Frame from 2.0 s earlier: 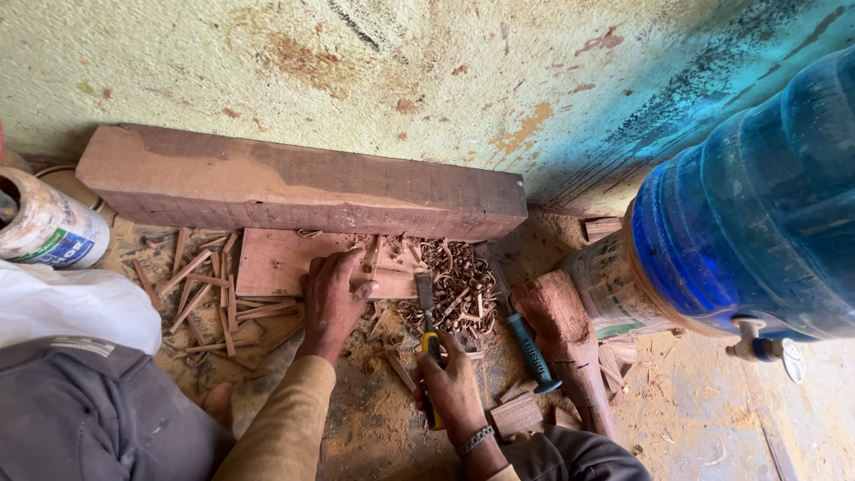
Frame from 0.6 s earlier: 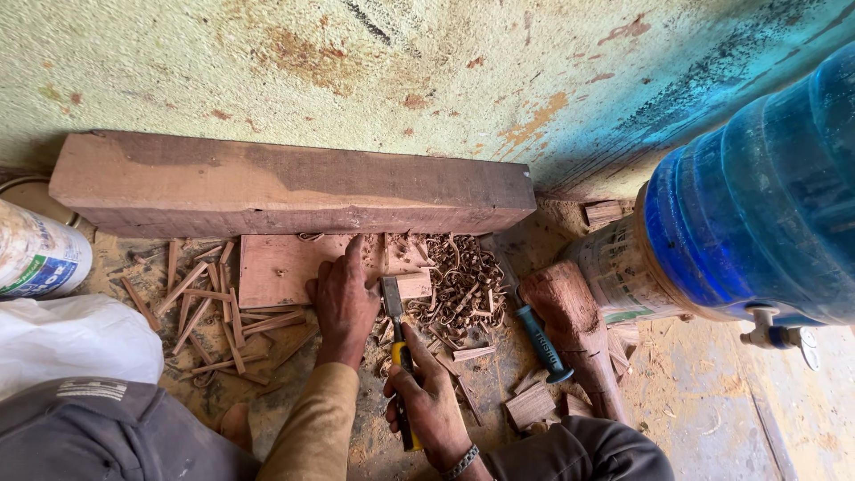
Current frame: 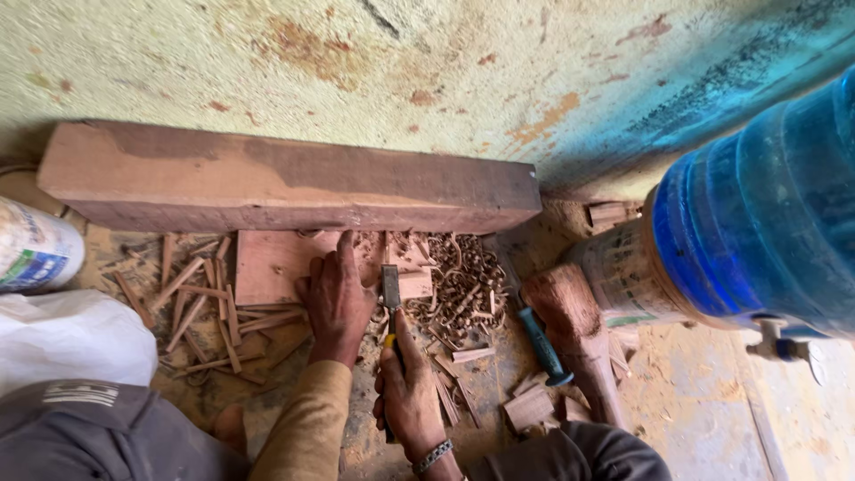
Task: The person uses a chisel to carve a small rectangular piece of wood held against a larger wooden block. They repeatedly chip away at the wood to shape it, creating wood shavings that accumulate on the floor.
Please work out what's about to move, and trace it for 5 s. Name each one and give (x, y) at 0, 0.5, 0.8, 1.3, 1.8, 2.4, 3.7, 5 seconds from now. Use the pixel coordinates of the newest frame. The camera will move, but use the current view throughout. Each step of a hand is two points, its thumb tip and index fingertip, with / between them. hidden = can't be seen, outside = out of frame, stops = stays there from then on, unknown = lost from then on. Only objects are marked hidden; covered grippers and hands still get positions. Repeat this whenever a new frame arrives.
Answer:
chisel with yellow and black handle: (391, 345) (391, 336) (395, 327) (390, 335) (389, 313) (422, 344) (424, 348) (410, 349)
left hand: (370, 284)/(345, 229) (375, 279)/(347, 229) (386, 279)/(346, 232) (382, 276)/(337, 227) (384, 275)/(337, 221) (370, 280)/(366, 249) (359, 272)/(350, 263) (373, 288)/(347, 253)
right hand: (386, 353)/(405, 316) (388, 336)/(403, 305) (390, 321)/(399, 292) (382, 334)/(395, 296) (390, 315)/(395, 278) (419, 348)/(431, 312) (416, 360)/(434, 321) (406, 366)/(413, 331)

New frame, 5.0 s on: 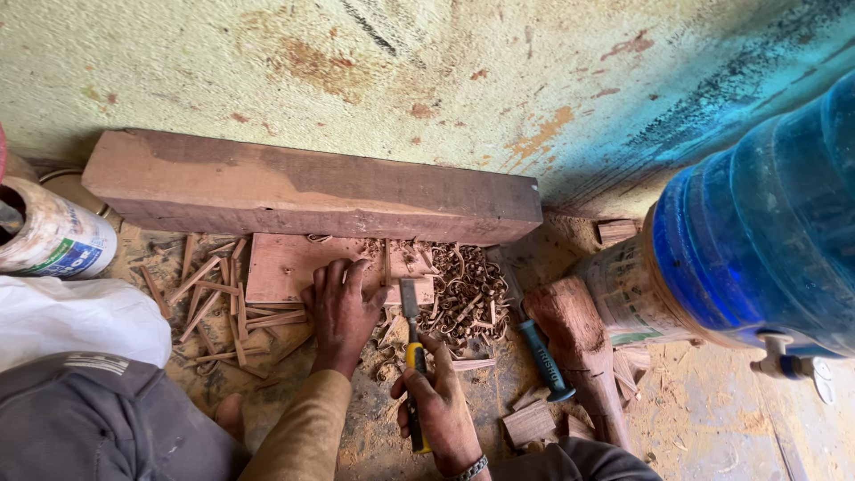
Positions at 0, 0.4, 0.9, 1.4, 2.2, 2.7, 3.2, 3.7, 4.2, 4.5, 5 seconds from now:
chisel with yellow and black handle: (414, 355) (403, 356) (394, 346) (394, 343) (402, 308) (454, 353) (443, 355) (405, 363) (396, 324) (396, 325) (400, 334)
left hand: (384, 298)/(361, 262) (389, 295)/(350, 250) (386, 293)/(350, 248) (393, 289)/(347, 253) (393, 298)/(353, 251) (368, 281)/(378, 258) (386, 294)/(392, 282) (387, 295)/(358, 242) (387, 285)/(356, 240) (390, 288)/(358, 241) (396, 282)/(354, 241)
right hand: (409, 370)/(419, 339) (400, 369)/(413, 336) (393, 358)/(403, 327) (393, 348)/(402, 320) (403, 315)/(410, 287) (457, 356)/(466, 329) (441, 359)/(453, 330) (401, 370)/(410, 335) (393, 327)/(405, 296) (393, 327)/(403, 298) (402, 333)/(404, 309)

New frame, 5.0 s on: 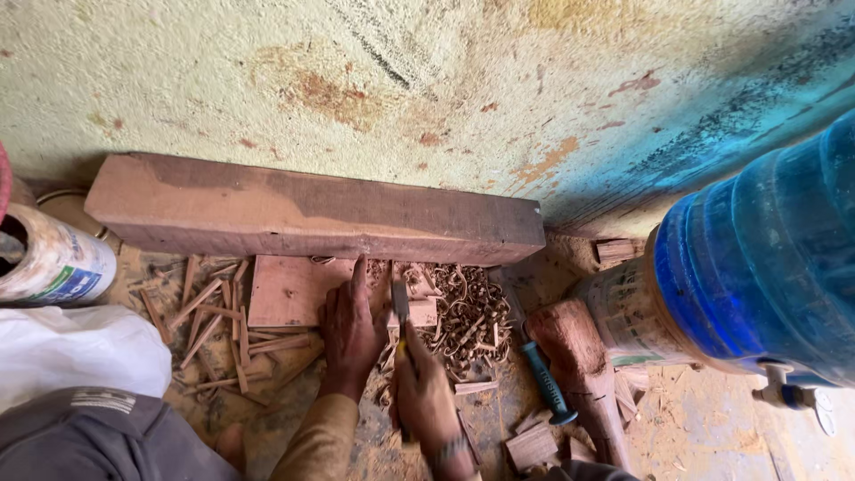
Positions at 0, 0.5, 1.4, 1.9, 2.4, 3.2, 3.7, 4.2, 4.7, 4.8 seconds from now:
chisel with yellow and black handle: (402, 350) (402, 350) (460, 354) (439, 366) (405, 378) (417, 342) (473, 364) (463, 361) stops
thin carved wooden peg: (393, 275) (392, 273) (390, 277) (392, 275) (394, 278) (390, 280) (391, 279) (380, 260) (379, 278) (384, 280)
left hand: (399, 297)/(357, 256) (397, 292)/(358, 252) (383, 304)/(385, 286) (389, 309)/(392, 288) (391, 310)/(364, 263) (387, 306)/(380, 280) (380, 265)/(381, 263) (379, 260)/(382, 249) (375, 308)/(369, 299) (373, 304)/(368, 301)
right hand: (405, 349)/(406, 325) (401, 351)/(408, 320) (464, 359)/(476, 325) (438, 368)/(451, 338) (403, 385)/(412, 350) (419, 342)/(419, 319) (474, 368)/(484, 336) (465, 364)/(472, 332) (459, 370)/(469, 336) (459, 369)/(469, 336)

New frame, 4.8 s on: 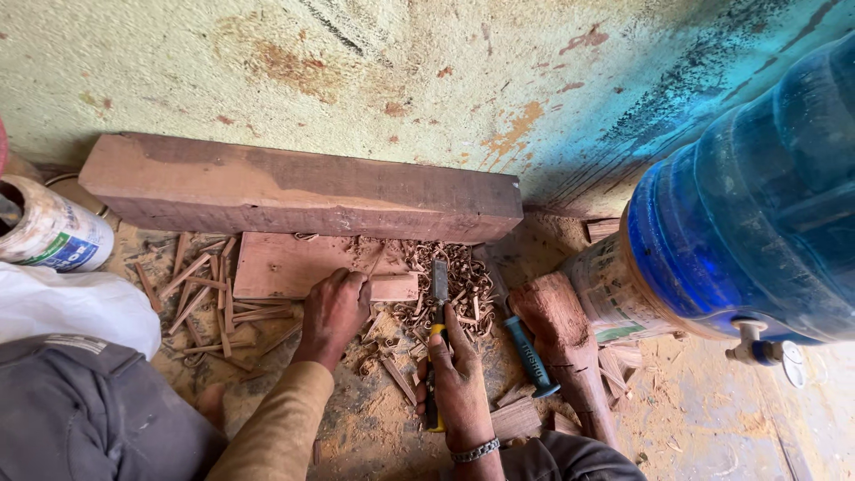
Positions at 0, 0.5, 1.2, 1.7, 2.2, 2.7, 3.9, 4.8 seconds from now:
chisel with yellow and black handle: (438, 335) (416, 344) (415, 345) (413, 343) (399, 346) (405, 344) (393, 347) (387, 335)
thin carved wooden peg: (374, 261) (382, 258) (386, 256) (386, 255) (393, 257) (382, 257) stops
left hand: (364, 284)/(360, 281) (384, 290)/(364, 268) (368, 286)/(374, 274) (378, 283)/(371, 279) (384, 289)/(361, 249) (374, 282)/(369, 277) (379, 292)/(341, 244) (380, 289)/(340, 239)
right hand: (437, 337)/(450, 309) (411, 346)/(426, 318) (411, 347)/(426, 317) (407, 349)/(424, 317) (393, 351)/(412, 322) (400, 349)/(416, 320) (388, 355)/(401, 324) (383, 347)/(398, 322)

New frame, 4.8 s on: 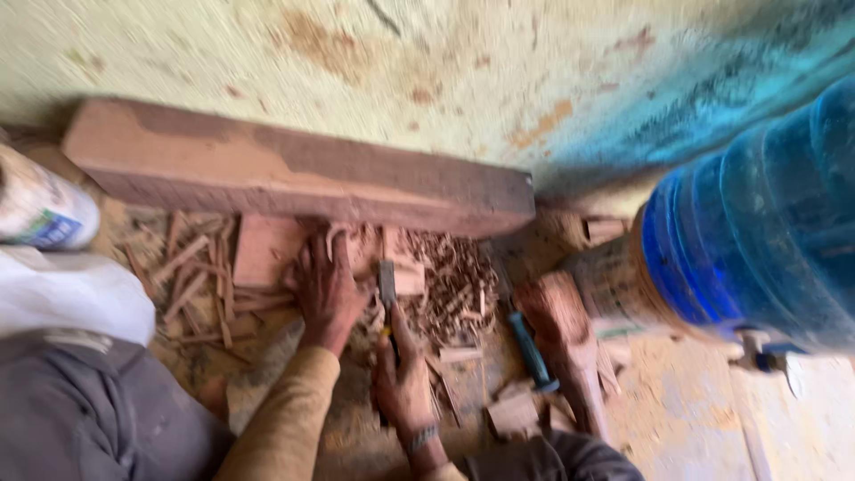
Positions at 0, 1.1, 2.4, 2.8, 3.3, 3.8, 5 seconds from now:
chisel with yellow and black handle: (387, 331) (396, 336) (453, 337) (479, 350) (480, 355) (479, 351) (447, 337)
thin carved wooden peg: (386, 246) (386, 247) (387, 272) (375, 250) (372, 281) (383, 284) (389, 249)
left hand: (380, 283)/(340, 230) (387, 279)/(336, 230) (374, 276)/(373, 250) (351, 234)/(355, 226) (367, 256)/(372, 236) (376, 263)/(374, 244) (375, 256)/(375, 246)
right hand: (384, 344)/(397, 318) (393, 340)/(404, 309) (453, 339)/(465, 309) (482, 347)/(494, 322) (480, 355)/(494, 323) (479, 357)/(494, 320) (442, 343)/(457, 311)

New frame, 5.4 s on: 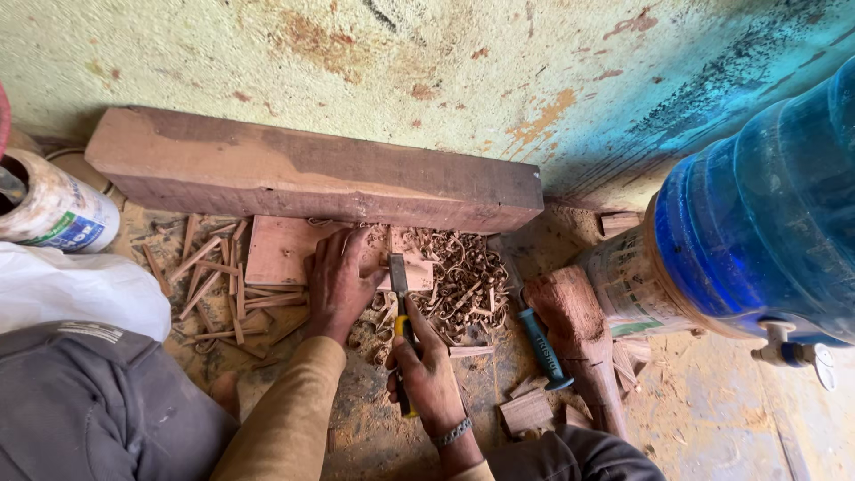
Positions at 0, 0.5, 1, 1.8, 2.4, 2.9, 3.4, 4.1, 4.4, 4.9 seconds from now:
chisel with yellow and black handle: (402, 327) (397, 315) (393, 287) (407, 299) (394, 318) (485, 334) (491, 335) (589, 353) (612, 354) (566, 343)
thin carved wooden peg: (390, 242) (390, 240) (388, 242) (389, 245) (389, 243) (377, 229) (380, 233) (276, 315) stops
small rectangular wooden stick: (412, 374) (412, 374) (412, 374) (412, 374) (412, 374) (412, 374) (412, 374) (412, 374) (447, 370) (435, 295)
left hand: (384, 273)/(364, 225) (391, 272)/(352, 213) (389, 275)/(343, 214) (384, 273)/(343, 212) (391, 266)/(347, 214) (372, 223)/(373, 215) (367, 209)/(363, 211) (373, 334)/(371, 336) (430, 375)/(454, 369) (435, 288)/(447, 273)
right hand: (400, 342)/(414, 301) (396, 322)/(405, 289) (389, 287)/(402, 252) (408, 303)/(416, 280) (395, 319)/(403, 284) (483, 341)/(497, 310) (481, 346)/(477, 330) (578, 359)/(575, 335) (605, 359)/(595, 338) (564, 350)/(555, 331)

